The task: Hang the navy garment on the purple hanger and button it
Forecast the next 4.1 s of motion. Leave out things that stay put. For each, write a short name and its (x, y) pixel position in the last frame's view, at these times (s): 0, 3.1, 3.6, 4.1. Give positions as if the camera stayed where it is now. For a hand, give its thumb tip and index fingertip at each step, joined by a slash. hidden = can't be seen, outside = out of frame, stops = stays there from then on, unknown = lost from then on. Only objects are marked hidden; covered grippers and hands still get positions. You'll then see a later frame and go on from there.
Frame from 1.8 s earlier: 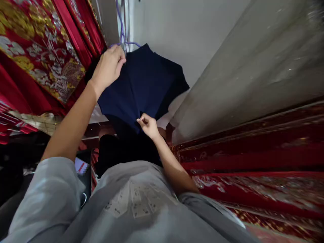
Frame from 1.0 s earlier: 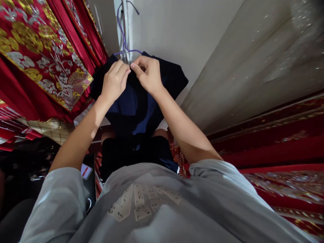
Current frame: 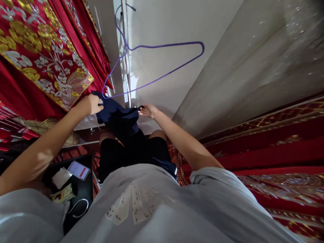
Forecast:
navy garment: (119, 118) (144, 91) (137, 92) (119, 113)
purple wire hanger: (128, 51) (122, 47) (120, 49) (86, 61)
left hand: (102, 107)/(98, 108) (109, 62)/(107, 63) (100, 69)/(103, 63) (104, 63)/(89, 69)
right hand: (142, 105)/(142, 107) (154, 44)/(158, 53) (177, 46)/(172, 56) (147, 103)/(138, 92)

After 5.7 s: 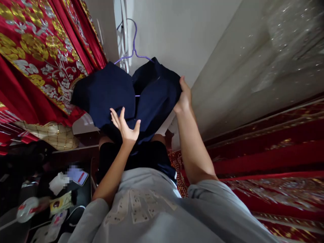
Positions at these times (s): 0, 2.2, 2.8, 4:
navy garment: (133, 103) (130, 99) (133, 99) (135, 96)
left hand: (138, 120)/(123, 107) (130, 122)/(129, 119) (125, 120)/(125, 114) (136, 134)/(134, 136)
right hand: (182, 75)/(171, 76) (138, 125)/(140, 123) (134, 136)/(136, 136) (129, 103)/(134, 109)

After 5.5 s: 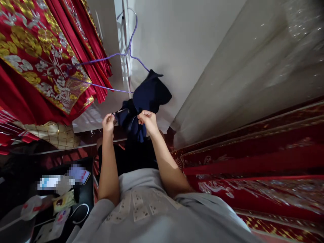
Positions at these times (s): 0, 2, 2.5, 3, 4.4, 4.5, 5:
navy garment: (143, 103) (142, 100) (142, 96) (143, 93) (121, 128) (127, 126) (125, 98)
purple wire hanger: (128, 55) (132, 53) (130, 47) (134, 43) (89, 111) (92, 101) (101, 44)
right hand: (138, 115)/(140, 119) (180, 67)/(181, 64) unknown

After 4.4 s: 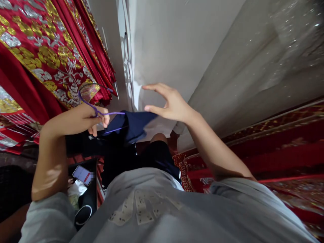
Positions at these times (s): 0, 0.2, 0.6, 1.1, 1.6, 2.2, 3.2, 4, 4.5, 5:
navy garment: (124, 128) (130, 126) (129, 102) (134, 100) (134, 99) (134, 99) (129, 102) (136, 106) (127, 103) (144, 100)
purple wire hanger: (97, 113) (100, 105) (108, 58) (128, 56) (127, 63) stops
left hand: (107, 121)/(107, 127) (106, 107)/(104, 109) (96, 90)/(75, 60) (133, 123)/(135, 119) (140, 130)/(136, 121) (136, 132)/(131, 127) (145, 137)/(145, 136) (138, 74)/(134, 78) (83, 80)/(88, 86) (116, 108)/(116, 111)
right hand: (146, 110)/(142, 95) (150, 122)/(149, 122) (164, 51)/(161, 65) (190, 62)/(174, 66) (154, 107)/(154, 105) (135, 131)/(138, 129) (138, 68)/(139, 73) (140, 74)/(137, 73) (134, 108)/(132, 110) (134, 116)/(131, 115)

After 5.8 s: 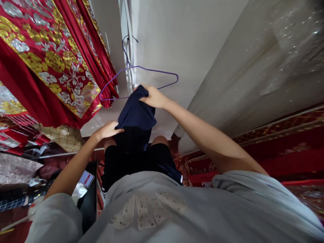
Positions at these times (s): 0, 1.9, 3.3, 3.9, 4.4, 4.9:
navy garment: (136, 118) (141, 108) (111, 128) (128, 118) (137, 112) (144, 107)
purple wire hanger: (130, 68) (130, 68) (104, 102) (101, 90) (119, 78) (138, 66)
left hand: (125, 131)/(118, 132) (110, 100)/(109, 95) (110, 106)/(111, 109) (102, 88)/(103, 92) (132, 116)/(137, 100) (142, 132)/(140, 135)

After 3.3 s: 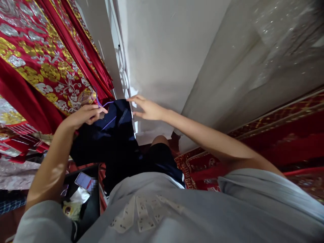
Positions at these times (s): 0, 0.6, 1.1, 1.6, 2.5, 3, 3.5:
navy garment: (109, 132) (124, 120) (133, 114) (140, 109) (140, 106) stops
purple wire hanger: (100, 107) (97, 95) (113, 83) (131, 70) stops
left hand: (106, 110)/(108, 113) (97, 94)/(98, 98) (128, 119)/(132, 103) (140, 133)/(138, 136) (138, 135)/(136, 133) (139, 135)/(139, 133) (147, 137)/(149, 138)
right hand: (132, 115)/(125, 101) (142, 84)/(140, 91) unknown

